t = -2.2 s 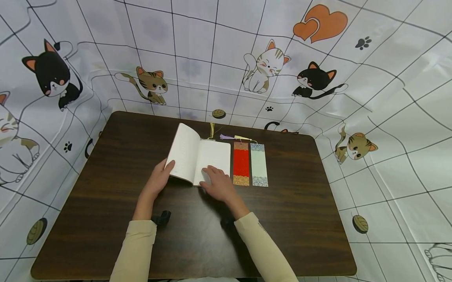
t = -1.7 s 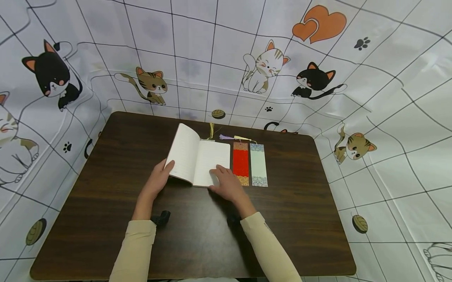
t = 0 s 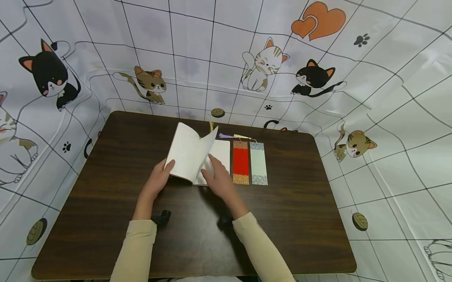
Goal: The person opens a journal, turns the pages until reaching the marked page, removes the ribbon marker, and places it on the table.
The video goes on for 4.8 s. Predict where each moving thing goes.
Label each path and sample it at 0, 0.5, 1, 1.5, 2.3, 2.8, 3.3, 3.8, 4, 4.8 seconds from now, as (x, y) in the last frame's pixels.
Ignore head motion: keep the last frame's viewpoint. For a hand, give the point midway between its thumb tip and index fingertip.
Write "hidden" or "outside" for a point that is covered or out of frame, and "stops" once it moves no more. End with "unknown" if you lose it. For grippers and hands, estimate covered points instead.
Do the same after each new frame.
right hand: (204, 162) (186, 170) (184, 171) (201, 174) (208, 177) (212, 177) (217, 162) (191, 170) (187, 172) (196, 172)

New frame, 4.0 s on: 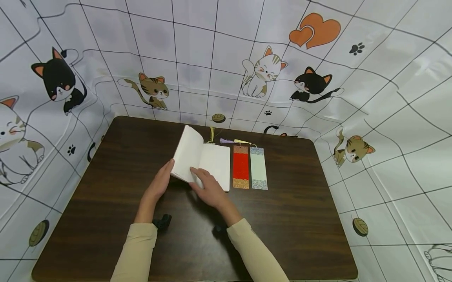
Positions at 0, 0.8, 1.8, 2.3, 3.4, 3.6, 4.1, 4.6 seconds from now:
right hand: (188, 175) (197, 175) (207, 182) (210, 181) (198, 168) (191, 171) (184, 176) (205, 167)

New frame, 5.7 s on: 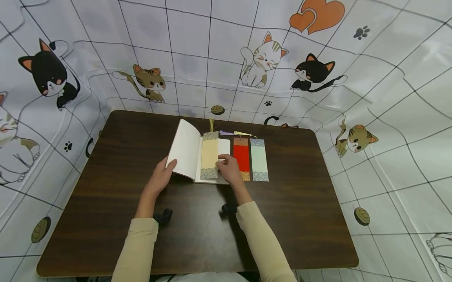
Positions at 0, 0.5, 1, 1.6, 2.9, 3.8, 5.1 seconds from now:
pale yellow bookmark with tassel: (210, 155) (240, 153) (271, 156) (276, 158) stops
right hand: (214, 160) (245, 157) (276, 160) (282, 164) (195, 171) (206, 174) (221, 154)

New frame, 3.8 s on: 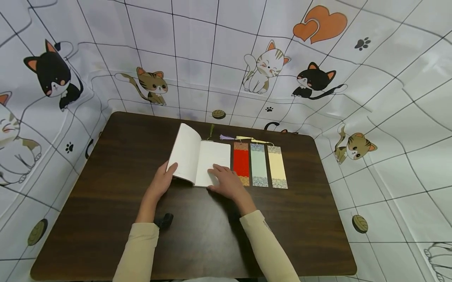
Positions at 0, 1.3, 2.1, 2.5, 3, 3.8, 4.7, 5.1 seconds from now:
right hand: (206, 178) (222, 158) (192, 170) (190, 171) (199, 173) (208, 181) (219, 163) (202, 166)

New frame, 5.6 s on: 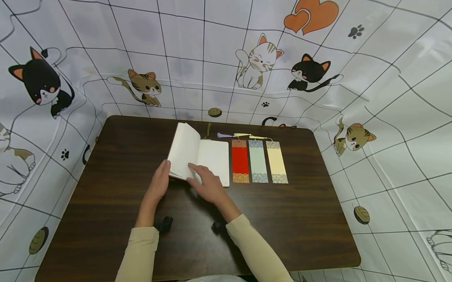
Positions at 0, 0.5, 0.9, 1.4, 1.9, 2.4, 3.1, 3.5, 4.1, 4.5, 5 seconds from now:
right hand: (186, 171) (193, 169) (201, 175) (205, 178) (209, 184) (210, 179) (212, 159) (196, 163) (186, 169) (189, 168) (200, 175)

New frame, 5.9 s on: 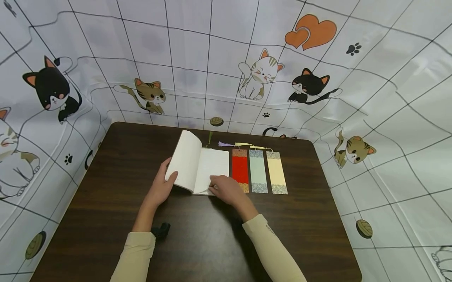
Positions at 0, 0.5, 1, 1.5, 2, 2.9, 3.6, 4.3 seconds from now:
right hand: (206, 189) (207, 188) (215, 171) (196, 173) (185, 179) (199, 181) (206, 185) (210, 189)

